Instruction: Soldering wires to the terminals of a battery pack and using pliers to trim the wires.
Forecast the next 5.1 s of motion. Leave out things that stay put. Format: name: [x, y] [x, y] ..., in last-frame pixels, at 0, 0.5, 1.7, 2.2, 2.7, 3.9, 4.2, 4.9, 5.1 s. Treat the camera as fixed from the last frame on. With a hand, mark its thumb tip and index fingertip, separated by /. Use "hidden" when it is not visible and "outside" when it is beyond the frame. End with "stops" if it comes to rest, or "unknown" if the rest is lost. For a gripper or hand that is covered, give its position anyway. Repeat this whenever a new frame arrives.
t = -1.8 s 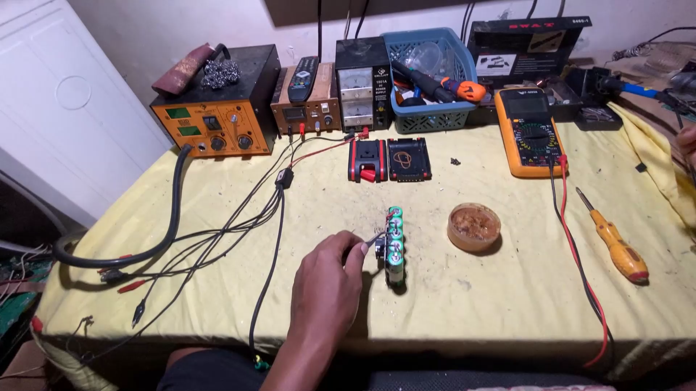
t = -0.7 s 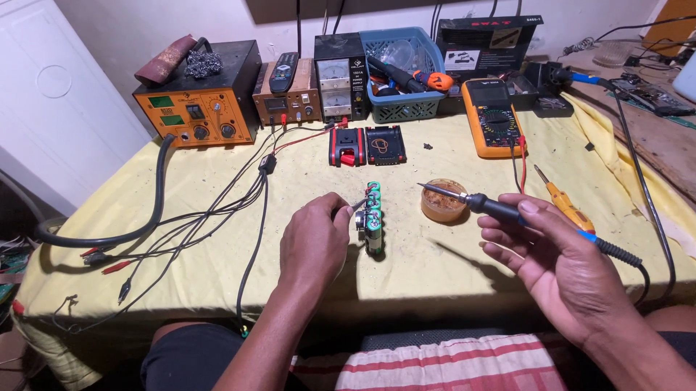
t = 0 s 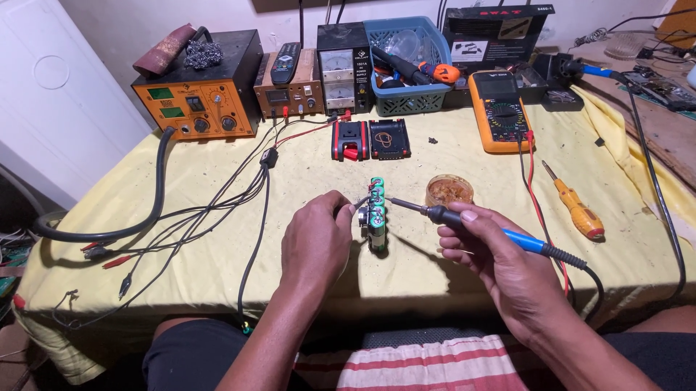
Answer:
blue and black soldering iron: [476, 225] [467, 225] [466, 227] [464, 228] stops
right hand: [466, 216]/[451, 207] [457, 217]/[442, 206] [457, 218]/[441, 208] [455, 220]/[440, 210] [447, 225]/[434, 209] stops

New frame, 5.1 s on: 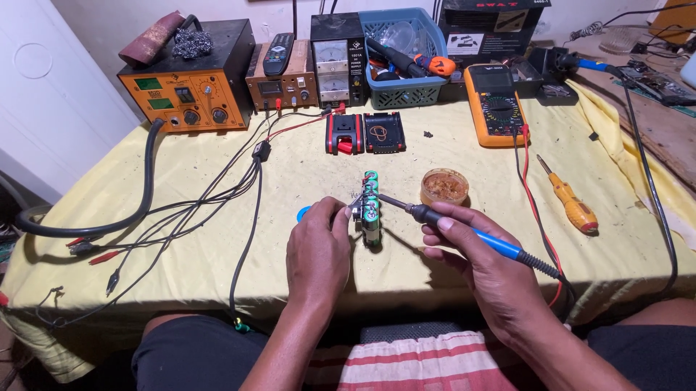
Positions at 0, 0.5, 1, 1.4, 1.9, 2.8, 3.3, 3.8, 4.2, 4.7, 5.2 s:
blue and black soldering iron: [458, 227] [458, 229] [451, 235] [447, 238] [446, 240] [460, 226] [455, 226] stops
right hand: [442, 221]/[431, 206] [446, 218]/[430, 209] [432, 233]/[424, 213] [429, 241]/[421, 216] [426, 245]/[415, 222] [444, 219]/[430, 205] [439, 216]/[425, 206] stops

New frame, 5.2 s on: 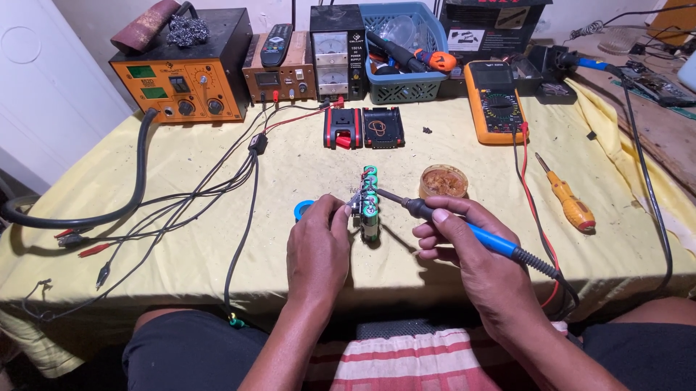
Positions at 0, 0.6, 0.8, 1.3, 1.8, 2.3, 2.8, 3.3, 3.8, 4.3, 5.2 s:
right hand: [438, 212]/[424, 204] [438, 213]/[424, 204] [438, 214]/[424, 205] [446, 208]/[427, 199] [450, 203]/[430, 197] stops

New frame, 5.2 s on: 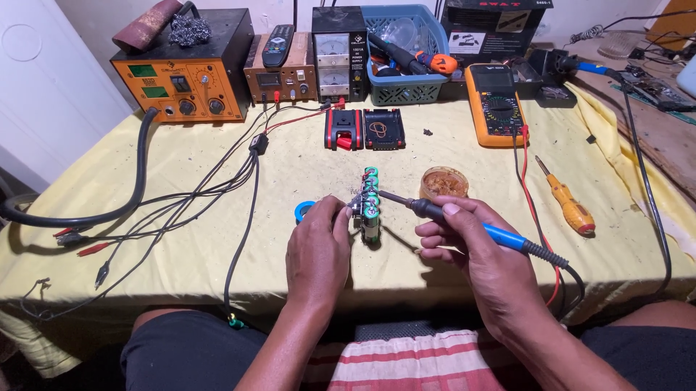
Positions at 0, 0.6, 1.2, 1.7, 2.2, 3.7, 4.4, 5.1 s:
blue and black soldering iron: [460, 220] [460, 222] [460, 221] [465, 218] [461, 220] [469, 197] stops
right hand: [450, 204]/[431, 198] [450, 204]/[430, 199] [449, 205]/[431, 199] [454, 201]/[437, 197] [449, 204]/[430, 198] [451, 178]/[431, 186] stops

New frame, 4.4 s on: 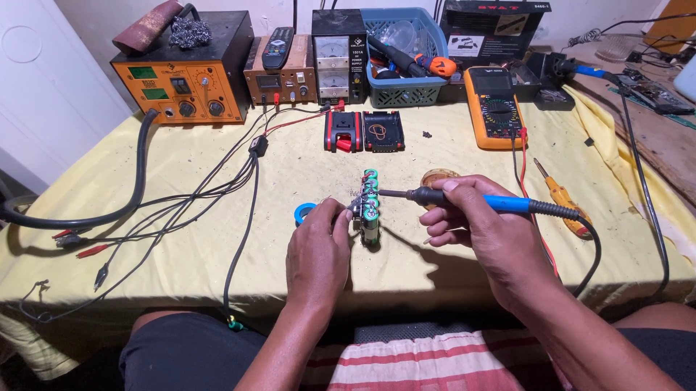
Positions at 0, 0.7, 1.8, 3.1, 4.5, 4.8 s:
green-cell battery pack: [370, 206] [370, 206] [370, 206] [403, 221] [366, 205] [367, 202]
metal tweezers: [352, 206] [352, 206] [352, 205] [394, 212] [348, 202] [347, 201]
blue and black soldering iron: [465, 200] [467, 202] [487, 197] [576, 195] [561, 208] [564, 210]
left hand: [344, 213]/[345, 226] [345, 214]/[344, 227] [343, 212]/[343, 224] [435, 249]/[387, 222] [374, 201]/[353, 237] [376, 202]/[363, 228]
right hand: [446, 182]/[426, 189] [449, 184]/[432, 194] [472, 179]/[460, 183] [560, 170]/[542, 168] [546, 186]/[524, 185] [551, 186]/[529, 186]

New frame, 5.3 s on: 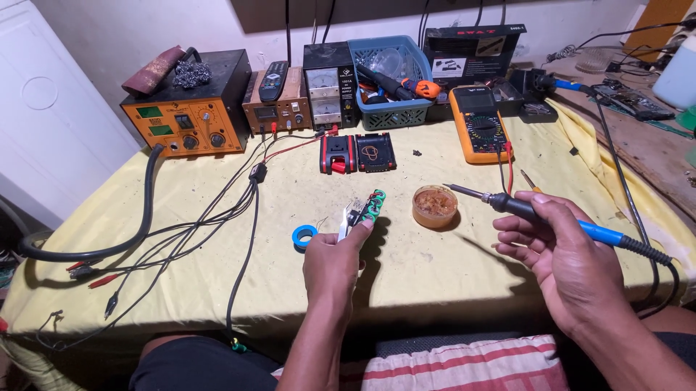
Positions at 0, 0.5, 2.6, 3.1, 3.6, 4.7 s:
metal tweezers: [344, 224] [338, 227] hidden hidden [320, 247] [335, 215]
blue and black soldering iron: [552, 218] [555, 214] [575, 57] stops
blue and black soldering iron: [561, 84] [561, 84] [561, 84] [561, 84] [591, 86] [499, 204]

